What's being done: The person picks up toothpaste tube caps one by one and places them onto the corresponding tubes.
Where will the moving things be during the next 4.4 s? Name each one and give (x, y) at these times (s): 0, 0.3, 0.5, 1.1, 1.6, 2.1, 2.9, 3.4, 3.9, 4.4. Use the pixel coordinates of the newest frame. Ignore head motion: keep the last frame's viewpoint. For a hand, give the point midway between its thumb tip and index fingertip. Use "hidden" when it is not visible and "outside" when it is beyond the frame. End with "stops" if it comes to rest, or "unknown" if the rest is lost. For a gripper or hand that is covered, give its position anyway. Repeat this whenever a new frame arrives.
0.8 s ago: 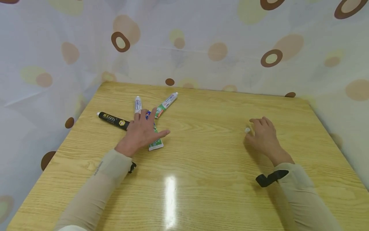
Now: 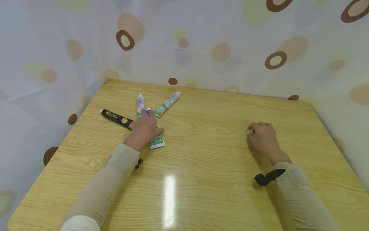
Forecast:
blue and green Crest toothpaste tube: (153, 129) (153, 129) (152, 129) (146, 126) (151, 125) (157, 124) (167, 127) (171, 124) (178, 126) (181, 127)
small white toothpaste cap: (250, 131) (251, 131) (251, 130) (249, 127) (244, 127) (240, 125) (227, 125) (220, 124) (216, 125) (212, 127)
left hand: (162, 120) (162, 119) (160, 120) (154, 117) (162, 119) (170, 120) (182, 126) (186, 124) (193, 128) (194, 132)
right hand: (250, 131) (251, 130) (251, 129) (247, 126) (245, 126) (241, 123) (230, 122) (223, 123) (219, 123) (216, 124)

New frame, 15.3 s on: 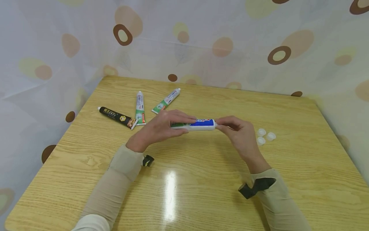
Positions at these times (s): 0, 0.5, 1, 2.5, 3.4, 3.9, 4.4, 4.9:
blue and green Crest toothpaste tube: (188, 125) (189, 126) (188, 126) (182, 121) (182, 128) stops
small white toothpaste cap: (217, 124) (217, 125) (217, 125) (207, 117) (203, 123) stops
wide white toothpaste cap: (262, 132) (262, 132) (262, 132) hidden (262, 132) (261, 131) (259, 127) (257, 126)
left hand: (196, 127) (196, 128) (196, 128) (191, 122) (190, 127) (189, 124) (183, 104) (177, 100)
right hand: (219, 123) (221, 123) (220, 123) (254, 120) (259, 129) (258, 129) (259, 125) (256, 123)

